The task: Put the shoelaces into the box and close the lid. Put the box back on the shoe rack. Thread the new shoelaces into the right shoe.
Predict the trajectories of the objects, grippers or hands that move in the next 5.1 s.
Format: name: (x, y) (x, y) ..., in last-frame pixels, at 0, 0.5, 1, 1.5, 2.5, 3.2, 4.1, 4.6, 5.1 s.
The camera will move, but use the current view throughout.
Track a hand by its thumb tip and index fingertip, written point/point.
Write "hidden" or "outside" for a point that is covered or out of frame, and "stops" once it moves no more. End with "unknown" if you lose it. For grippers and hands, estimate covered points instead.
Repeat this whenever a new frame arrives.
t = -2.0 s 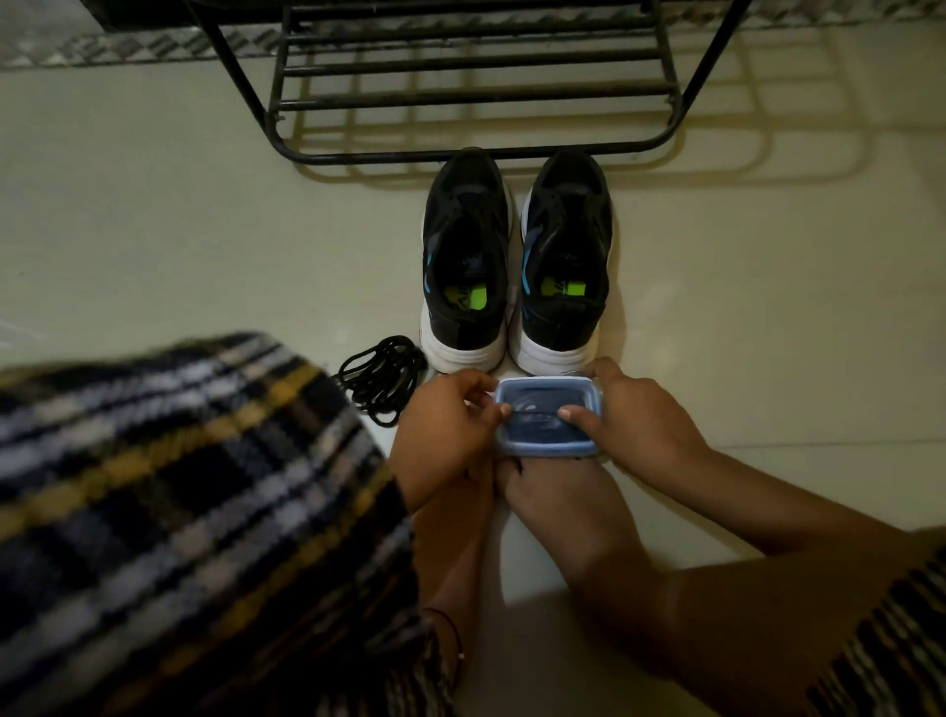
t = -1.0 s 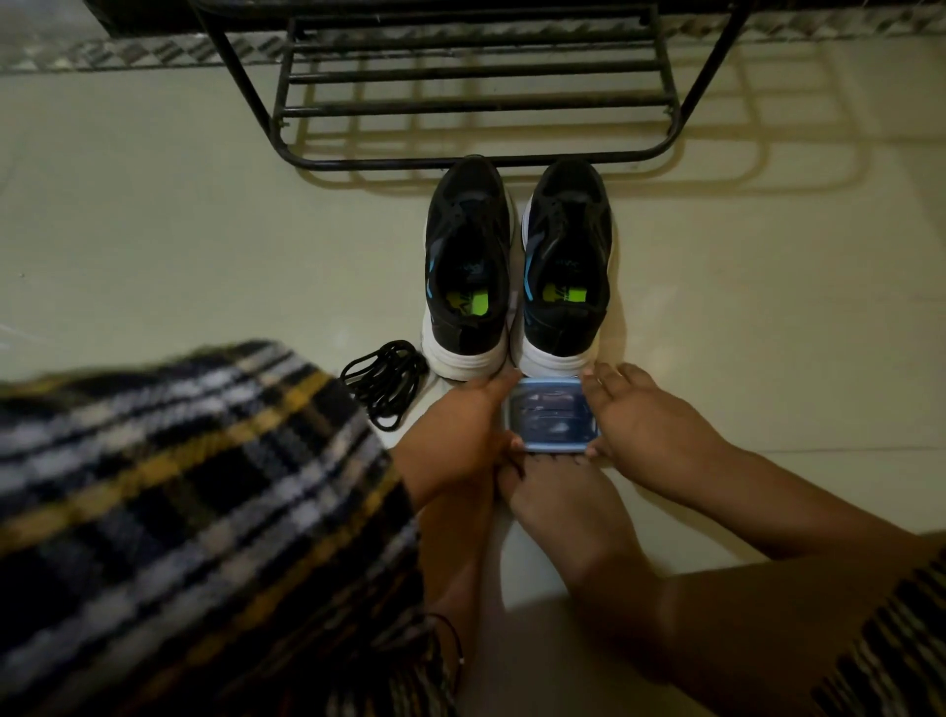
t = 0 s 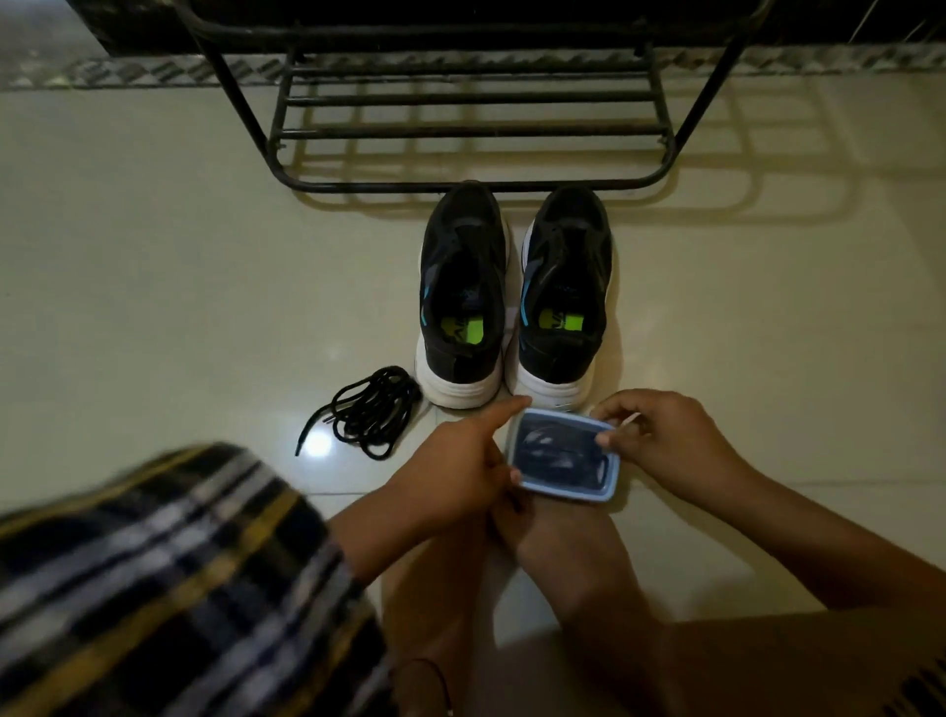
small blue-lidded plastic box: (563, 454) (607, 25) outside outside outside stops
black shoelace: (377, 409) (377, 409) (377, 409) (377, 409) (377, 409) (383, 405) (401, 273) (463, 252) (526, 232)
black shoelace: (362, 415) (362, 415) (362, 415) (362, 415) (362, 415) (358, 404) (377, 362) (368, 357) (357, 350)
left hand: (520, 468)/(533, 384) (551, 21)/(551, 11) outside outside (423, 6)/(445, 6) (377, 440)/(378, 444) (340, 338)/(363, 346) unknown
right hand: (600, 436)/(592, 424) (668, 63)/(686, 52) outside outside (549, 107)/(553, 101) (470, 366)/(460, 371) (440, 147)/(474, 220) unknown

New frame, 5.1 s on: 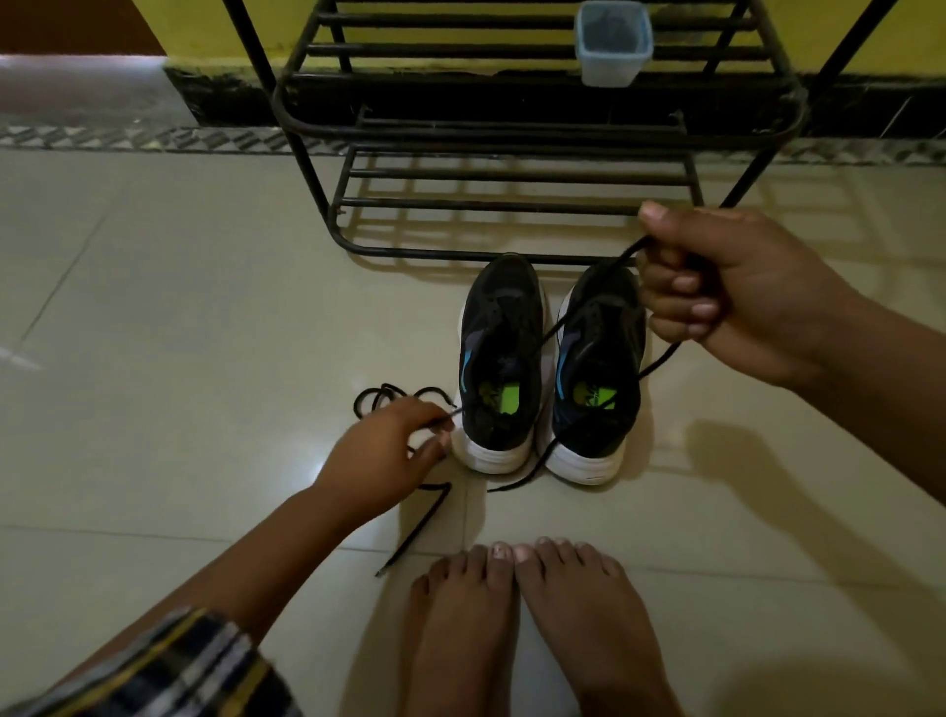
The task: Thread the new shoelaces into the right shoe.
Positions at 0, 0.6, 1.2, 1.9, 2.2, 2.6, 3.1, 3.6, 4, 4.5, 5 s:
black shoelace: (569, 315) (605, 420) (556, 520) (572, 483) (574, 482) (576, 485) (574, 485) (579, 513) (562, 459) (561, 465) (556, 478)
left hand: (448, 430)/(451, 426) (449, 465)/(444, 476) (437, 528)/(452, 498) (534, 481)/(547, 470) (547, 484)/(550, 457) (542, 484)/(555, 467) (540, 475)/(555, 461) (559, 465)/(569, 468) (499, 435)/(508, 452) (439, 415)/(461, 425) (548, 445)/(545, 477)
right hand: (639, 210)/(682, 258) (767, 428)/(798, 451) (623, 515)/(601, 476) (593, 472)/(597, 482) (590, 475)/(590, 487) (594, 476)/(594, 487) (598, 481)/(598, 492) (551, 485)/(544, 487) (603, 464)/(621, 507) (624, 466)/(652, 507) (543, 478)/(564, 523)

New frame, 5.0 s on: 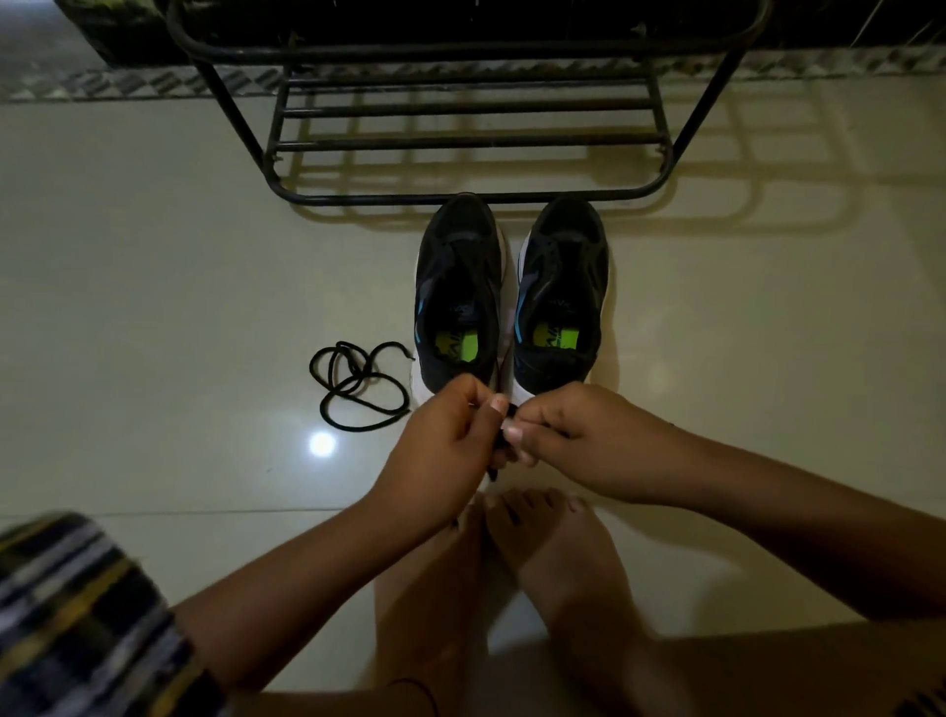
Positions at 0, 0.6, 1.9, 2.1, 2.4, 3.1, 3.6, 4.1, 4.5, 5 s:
black shoelace: (506, 420) (512, 400) (384, 407) (366, 375) (472, 417) (438, 448) (377, 365) (499, 412) (503, 333) (459, 337)
black sneaker with white sole: (560, 303) (560, 303) (560, 303) (556, 309) (557, 312) (559, 324) stops
black sneaker with white sole: (458, 300) (458, 300) (458, 300) (458, 300) (457, 305) (464, 333) stops
left hand: (501, 389)/(501, 422) (384, 376)/(378, 391) (357, 330)/(362, 342) (475, 505)/(460, 455) (459, 353)/(460, 342) (423, 284)/(436, 284) (495, 564)/(476, 513) (492, 526)/(470, 462) (470, 534)/(457, 481) unknown
right hand: (496, 422)/(516, 464) (623, 385)/(628, 414) (563, 377)/(559, 335) (558, 369)/(554, 333) (553, 368)/(557, 360) (511, 351)/(536, 377) (533, 389)/(533, 372) (437, 479)/(445, 465) (579, 315)/(577, 328) (509, 287)/(450, 213)

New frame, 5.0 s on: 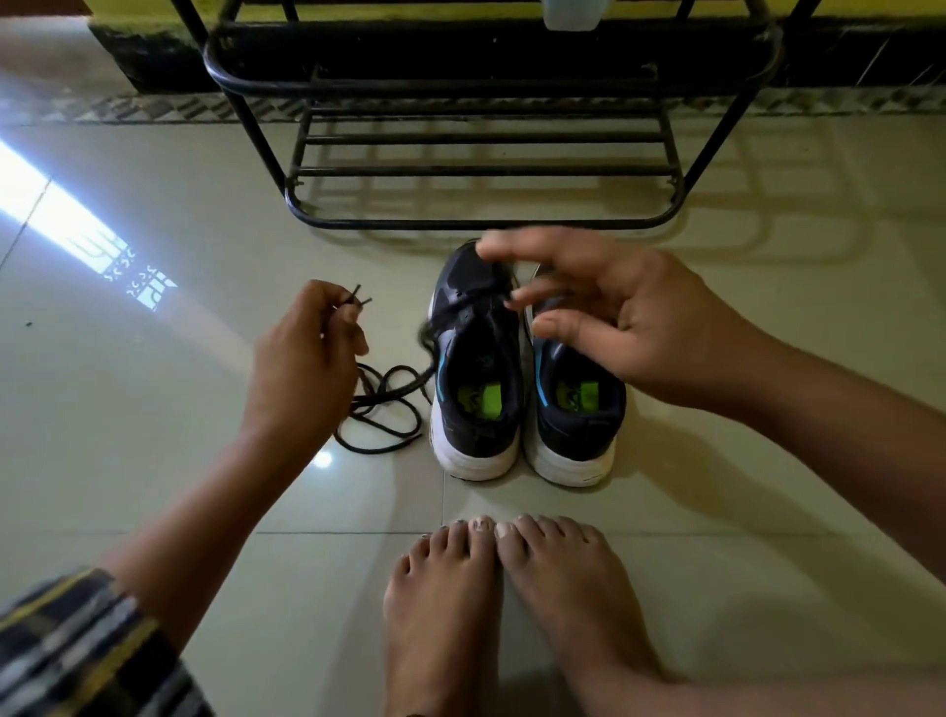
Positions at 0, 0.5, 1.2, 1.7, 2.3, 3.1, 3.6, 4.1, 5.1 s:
black shoelace: (475, 362) (428, 366) (529, 329) (544, 311) (547, 316) (427, 332) stops
black sneaker with white sole: (476, 362) (480, 354) (491, 345) stops
right hand: (532, 318)/(479, 248) (565, 429)/(559, 417) (589, 335)/(582, 338) (568, 340)/(562, 339) (563, 337)/(557, 332) (542, 373)/(542, 333) (547, 418)/(539, 366) (564, 318)/(563, 302) (626, 281)/(630, 285)

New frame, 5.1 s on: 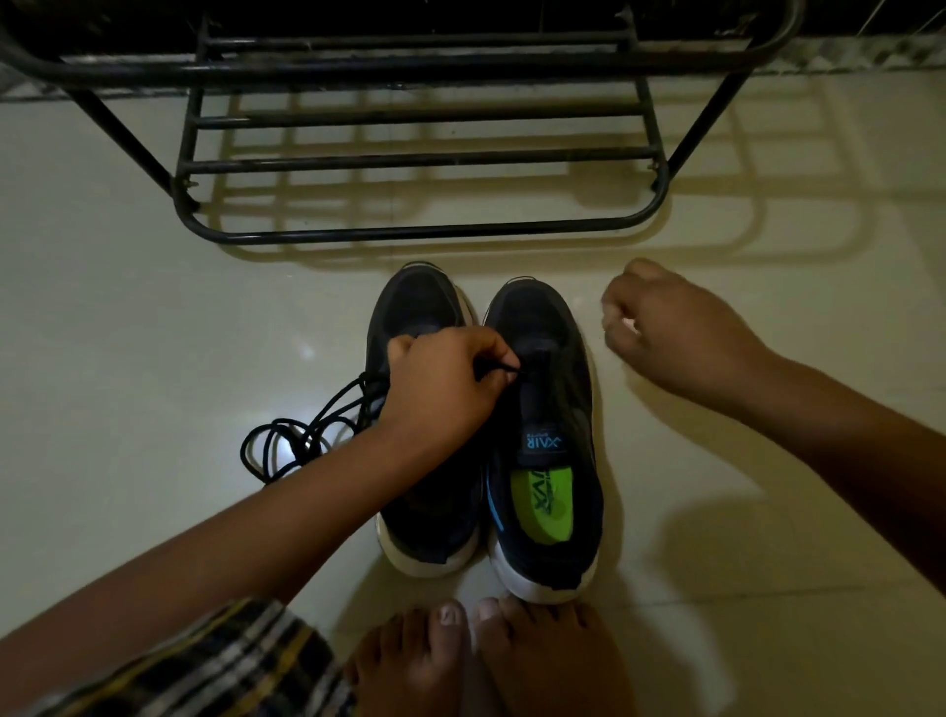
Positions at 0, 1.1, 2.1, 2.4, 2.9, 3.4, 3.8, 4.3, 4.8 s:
black shoelace: (355, 393) (505, 327) (358, 382) (360, 382) (355, 378) (361, 381) (362, 384) (368, 385) (377, 380)
black sneaker with white sole: (541, 438) (549, 438) (532, 436) (538, 436) (531, 434) (531, 436) (532, 436) (534, 431) (544, 460)
left hand: (514, 363)/(522, 364) (534, 358)/(527, 337) (519, 360)/(523, 359) (528, 360)/(534, 356) (514, 362)/(518, 359) (517, 354)/(518, 366) (511, 360)/(501, 349) (526, 362)/(501, 342) (535, 364)/(510, 344)
right hand: (603, 313)/(607, 316) (528, 402)/(588, 420) (541, 400)/(581, 431) (539, 401)/(574, 426) (524, 402)/(559, 420) (512, 400)/(533, 409) (509, 397)/(525, 404) (519, 395)/(551, 409) (542, 369)/(538, 354)

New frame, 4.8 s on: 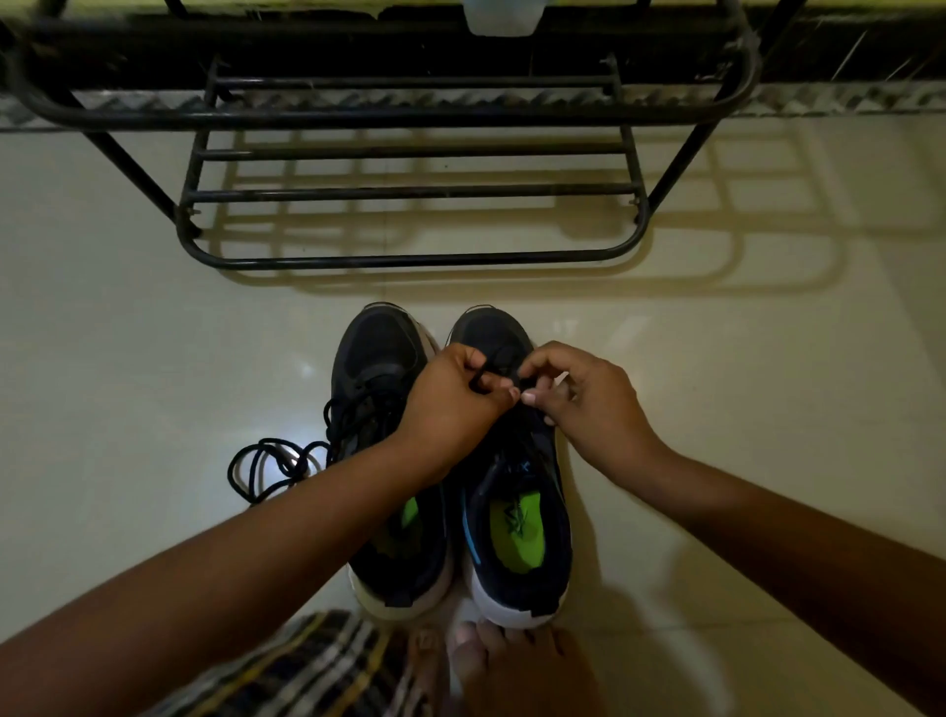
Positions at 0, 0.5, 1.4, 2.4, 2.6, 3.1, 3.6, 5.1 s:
left hand: (516, 390)/(491, 371) (477, 345)/(502, 364) unknown
right hand: (523, 395)/(519, 381) (546, 369)/(543, 379) unknown

